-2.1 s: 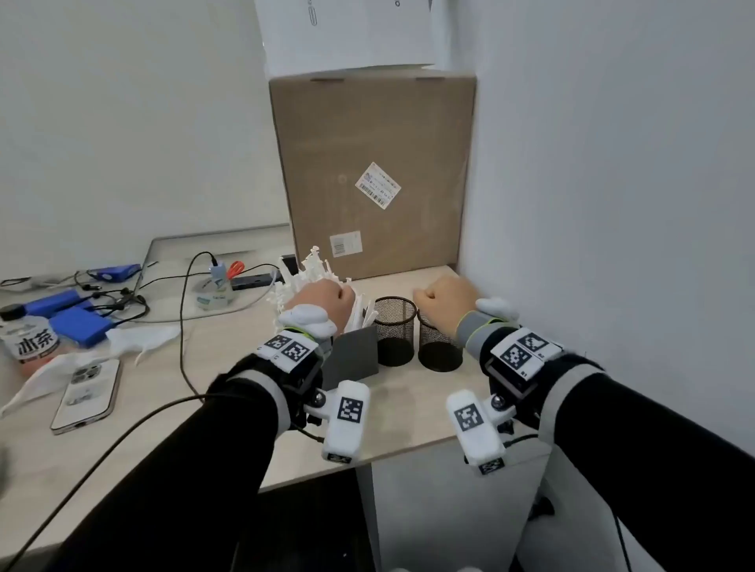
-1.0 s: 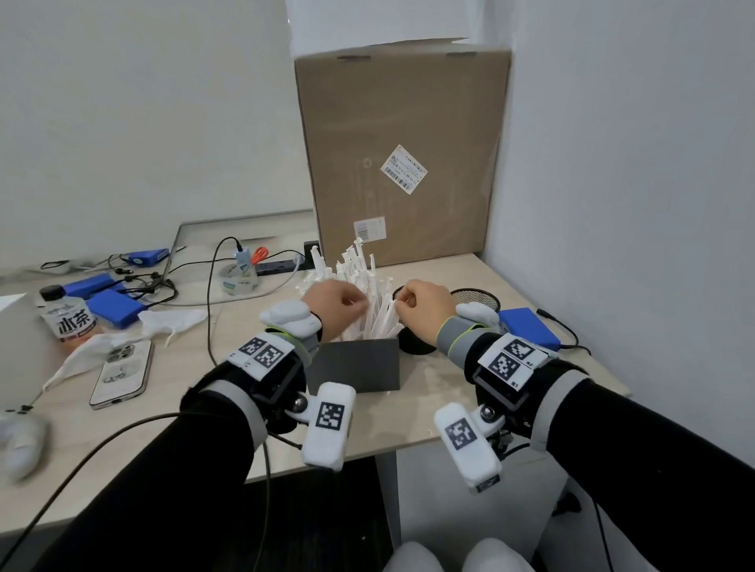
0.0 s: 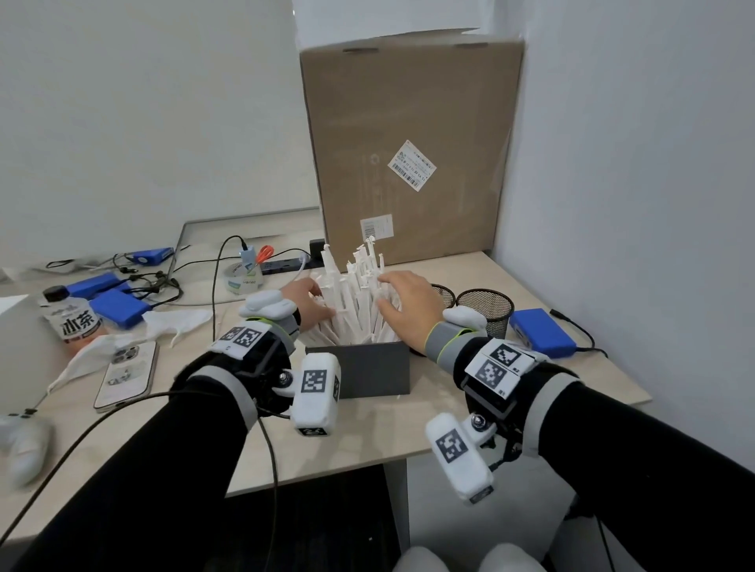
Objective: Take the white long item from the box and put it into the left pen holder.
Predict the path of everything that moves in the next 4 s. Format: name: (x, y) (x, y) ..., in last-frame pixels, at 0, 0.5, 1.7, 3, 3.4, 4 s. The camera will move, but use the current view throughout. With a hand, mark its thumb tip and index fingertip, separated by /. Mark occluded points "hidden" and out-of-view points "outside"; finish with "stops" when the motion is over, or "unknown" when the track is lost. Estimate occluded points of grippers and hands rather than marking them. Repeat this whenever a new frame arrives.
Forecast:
bundle of white wrapped straws: hidden hidden (338, 304) (386, 236) (478, 208) (572, 235)
black mesh pen holder: (440, 304) (440, 304) (440, 304) (440, 304) (440, 304) (464, 327)
left hand: (334, 309)/(318, 296) (317, 281)/(313, 277) (339, 279)/(327, 279) (347, 312)/(331, 290) (392, 279)/(392, 272) (449, 313)/(442, 310)
right hand: (380, 294)/(378, 275) (337, 306)/(341, 280) (313, 299)/(316, 295) (387, 190)/(387, 205) (483, 152)/(482, 178) (562, 186)/(565, 213)

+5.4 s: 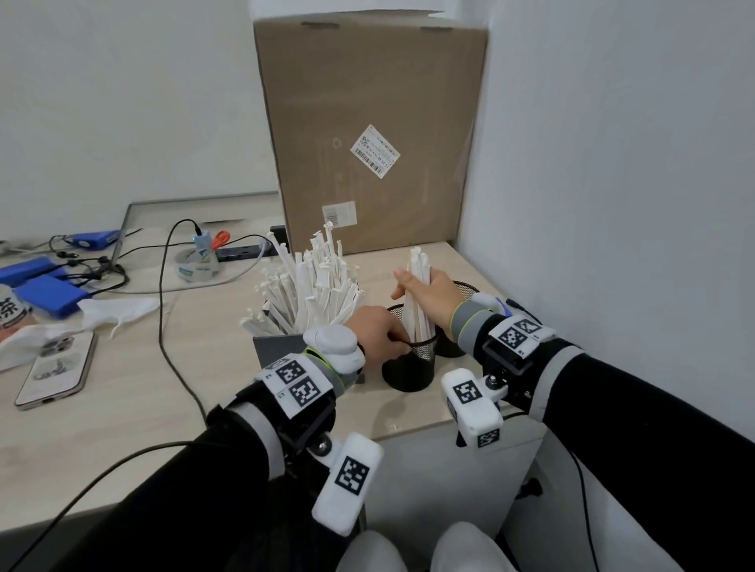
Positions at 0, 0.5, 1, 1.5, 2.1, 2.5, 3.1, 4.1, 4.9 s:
bundle of white wrapped straws: (419, 307) (413, 320) (398, 325) stops
bundle of white wrapped straws: hidden hidden hidden hidden hidden hidden (318, 274) (330, 241) (287, 223)
black mesh pen holder: (409, 354) (408, 355) (408, 356) (392, 358) stops
left hand: (408, 340)/(409, 340) (406, 342)/(407, 340) (403, 338)/(405, 332) (381, 308)/(384, 312) (287, 281)/(261, 257) (303, 286)/(286, 261) (290, 279)/(282, 271) (365, 272)/(332, 237) (299, 209)/(316, 221)
right hand: (396, 269)/(394, 292) (384, 292)/(404, 286) (388, 277)/(426, 250) (402, 240)/(410, 239) (313, 265)/(347, 240) (303, 285)/(324, 253) (302, 272)/(308, 267) (320, 228)/(311, 227) (320, 219)/(324, 215)

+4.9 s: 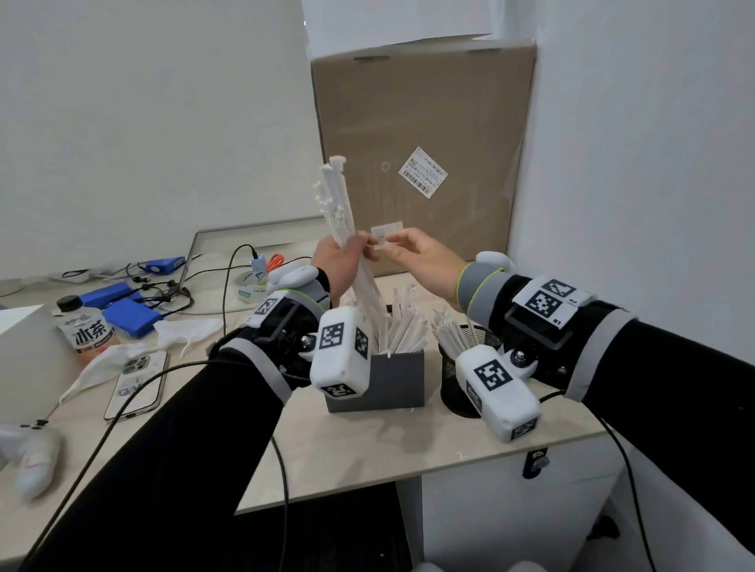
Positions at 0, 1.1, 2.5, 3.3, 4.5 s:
bundle of white wrapped straws: (350, 248) (313, 204) (343, 211) (393, 227) (461, 245)
left hand: (361, 233)/(378, 244) (318, 184)/(322, 191) (347, 184)/(354, 208) (421, 226)/(416, 254) (481, 244)/(483, 236)
right hand: (383, 243)/(384, 238) (409, 279)/(406, 281) (437, 238)/(401, 261) (445, 133)/(434, 125) (435, 199)/(434, 224)

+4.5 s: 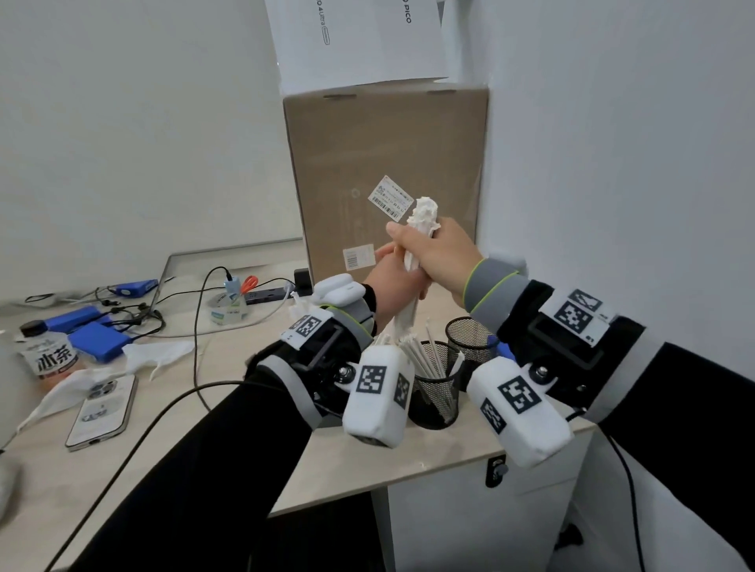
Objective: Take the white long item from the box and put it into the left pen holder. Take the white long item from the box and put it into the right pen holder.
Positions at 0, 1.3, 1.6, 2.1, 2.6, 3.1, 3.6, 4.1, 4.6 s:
bundle of white wrapped straws: (413, 267) (452, 332) (451, 337) (451, 342) (453, 334) (444, 353) (431, 350) stops
left hand: (432, 266)/(433, 258) (438, 381)/(415, 315) (438, 383)/(414, 315) (430, 362)/(414, 317) (430, 350)/(425, 322) (427, 337)/(418, 320) (416, 325)/(409, 309) (422, 340)/(420, 319) (336, 290)/(339, 270)
right hand: (388, 226)/(390, 248) (429, 299)/(434, 325) (424, 309)/(434, 330) (422, 318)/(436, 333) (428, 305)/(438, 327) (416, 329)/(424, 339) (433, 295)/(445, 292) (433, 321)/(427, 312) (430, 296)/(426, 282)

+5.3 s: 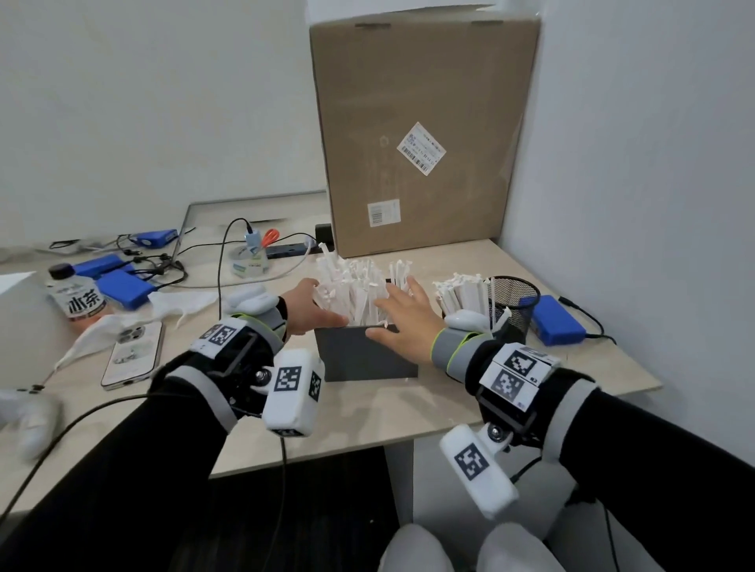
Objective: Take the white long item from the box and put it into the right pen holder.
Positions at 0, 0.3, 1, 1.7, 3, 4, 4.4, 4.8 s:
bundle of white wrapped straws: hidden hidden hidden hidden (322, 288) (338, 265) (313, 264) (295, 221)
left hand: (347, 318)/(314, 286) (325, 321)/(304, 298) (336, 297)/(317, 279) (318, 312)/(310, 288) (329, 277)/(316, 278) (358, 277)/(360, 265) (326, 246)/(330, 248) (304, 194)/(306, 197)
right hand: (368, 330)/(375, 302) (370, 345)/(368, 321) (359, 346)/(359, 327) (358, 343)/(352, 315) (306, 300)/(320, 281) (329, 251)/(331, 244) (353, 281)/(345, 263) (352, 287)/(348, 268)

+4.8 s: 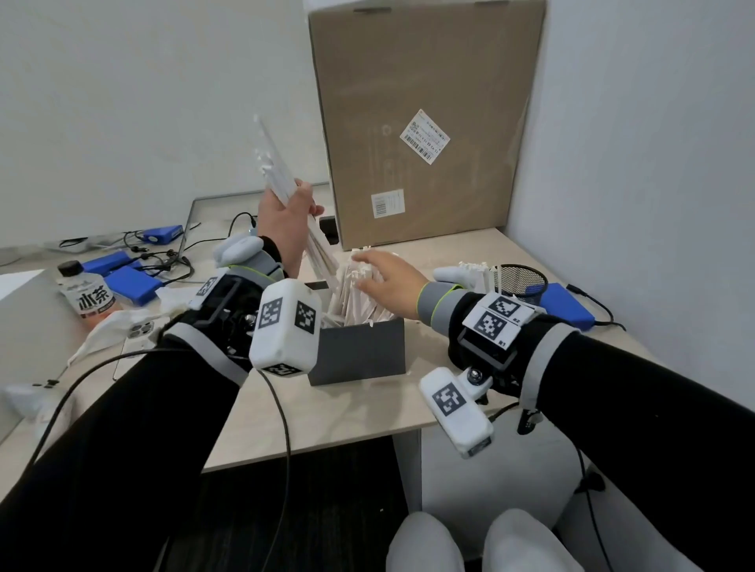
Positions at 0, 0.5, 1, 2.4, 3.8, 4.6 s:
bundle of white wrapped straws: (297, 212) (321, 189) (346, 205) (433, 217) (499, 259) (479, 296)
left hand: (305, 185)/(307, 188) (321, 149)/(318, 152) (382, 201)/(376, 207) (453, 222)/(431, 189) (491, 333)/(447, 265) (489, 327)/(438, 261)
right hand: (356, 278)/(352, 259) (393, 208)/(371, 232) (387, 215)/(356, 230) (393, 189)/(411, 169) (481, 225)/(474, 227) (453, 285)/(488, 247)

